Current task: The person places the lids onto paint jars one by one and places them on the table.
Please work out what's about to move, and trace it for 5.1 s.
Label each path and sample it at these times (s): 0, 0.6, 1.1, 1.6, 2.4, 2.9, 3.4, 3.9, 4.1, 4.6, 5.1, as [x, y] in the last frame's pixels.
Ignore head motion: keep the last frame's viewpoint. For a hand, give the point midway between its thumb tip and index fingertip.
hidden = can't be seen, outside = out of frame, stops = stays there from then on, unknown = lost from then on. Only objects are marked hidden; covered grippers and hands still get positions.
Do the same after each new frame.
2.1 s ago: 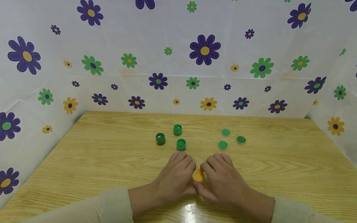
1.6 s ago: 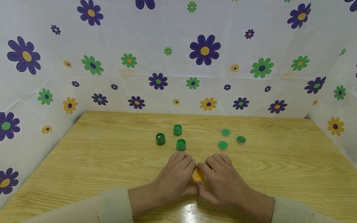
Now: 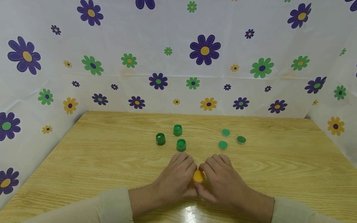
yellow paint jar: [199, 179] [200, 182] [199, 182] [200, 184] [176, 176] [148, 160] [129, 146] stops
yellow jar lid: [199, 176] [200, 179] [199, 179] [200, 182] [176, 171] [148, 156] [128, 141] [124, 142] stops
left hand: [192, 176] [194, 180] [193, 183] [191, 182] [170, 171] [145, 156] [127, 144] [123, 145] [125, 144] [132, 138] [154, 143]
right hand: [192, 172] [193, 175] [192, 176] [194, 180] [206, 163] [221, 149] [239, 143] [247, 143] [247, 143] [241, 143] [230, 141]

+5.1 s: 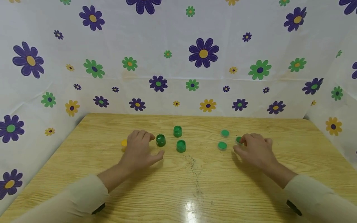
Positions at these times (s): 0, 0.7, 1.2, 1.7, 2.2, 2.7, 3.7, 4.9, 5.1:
green paint jar: [181, 146] [181, 146] [183, 146] [183, 147] [184, 150] [186, 165] [194, 172] stops
green jar lid: [222, 146] [222, 146] [222, 145] [222, 145] [221, 147] [211, 159] [204, 167] [201, 170] [200, 171]
left hand: [154, 144] [174, 146] [176, 146] [175, 148] [176, 151] [179, 163] [188, 172] stops
right hand: [229, 142] [218, 143] [216, 143] [215, 144] [214, 145] [206, 158] [197, 165] [195, 167] [194, 168]

